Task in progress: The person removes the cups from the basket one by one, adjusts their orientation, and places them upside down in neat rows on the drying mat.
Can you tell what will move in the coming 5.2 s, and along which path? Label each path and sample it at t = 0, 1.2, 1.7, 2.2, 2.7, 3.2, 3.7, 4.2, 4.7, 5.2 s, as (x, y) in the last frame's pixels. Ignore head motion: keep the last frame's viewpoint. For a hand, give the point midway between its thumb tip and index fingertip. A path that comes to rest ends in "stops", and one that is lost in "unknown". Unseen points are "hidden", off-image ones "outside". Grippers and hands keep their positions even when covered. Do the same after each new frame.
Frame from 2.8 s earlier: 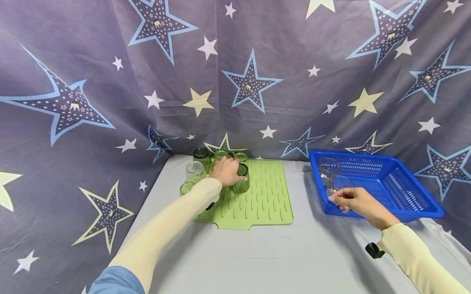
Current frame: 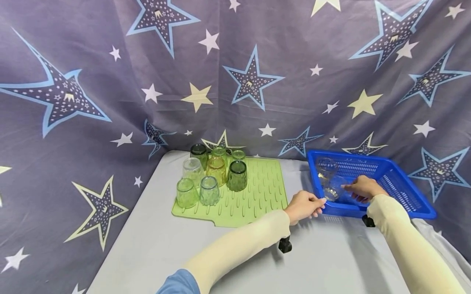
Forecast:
pale amber glass cup: (336, 189) (345, 184) (334, 175) (321, 179) (315, 184) (293, 183) (266, 185) (243, 192) (232, 195) (232, 195)
left hand: (318, 203) (317, 202) (306, 189) (304, 181) (298, 177) (283, 177) (261, 180) (242, 183) (231, 188) (231, 188)
right hand: (339, 191) (351, 189) (342, 183) (325, 186) (321, 191) (320, 200) stops

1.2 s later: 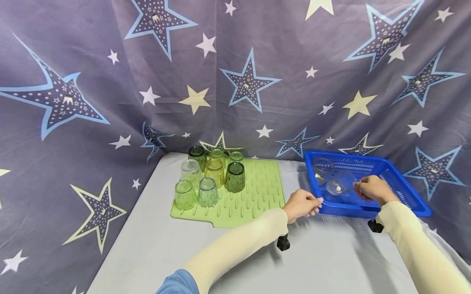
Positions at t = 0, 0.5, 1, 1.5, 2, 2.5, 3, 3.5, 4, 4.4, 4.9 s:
pale amber glass cup: (341, 184) (330, 175) (317, 179) (312, 184) (290, 183) (264, 186) (241, 193) (230, 196) stops
left hand: (314, 202) (303, 189) (301, 181) (295, 178) (280, 178) (258, 181) (240, 184) (229, 189) stops
right hand: (347, 188) (338, 182) (322, 186) (318, 191) (317, 200) stops

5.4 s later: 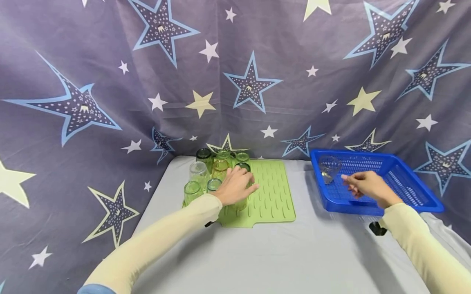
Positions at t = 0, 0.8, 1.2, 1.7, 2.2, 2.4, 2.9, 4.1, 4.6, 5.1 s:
pale amber glass cup: (330, 169) (330, 169) (330, 169) (330, 169) (330, 171) (330, 171) hidden (322, 172) (316, 174) (300, 172)
left hand: (252, 185) (313, 202) (320, 199) (323, 199) (322, 200) (322, 200) (322, 199) (303, 173) (298, 172) (283, 164)
right hand: (334, 181) (352, 176) (342, 173) (335, 170) (334, 178) (333, 180) unknown

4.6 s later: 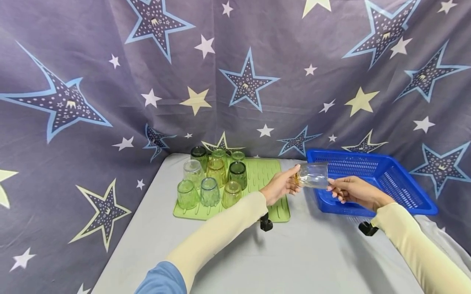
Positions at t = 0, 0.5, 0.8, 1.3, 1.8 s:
pale amber glass cup: (312, 176) (295, 173) (282, 169) (267, 175) (263, 177)
left hand: (294, 173) (279, 164) (270, 162) (261, 167) (258, 170)

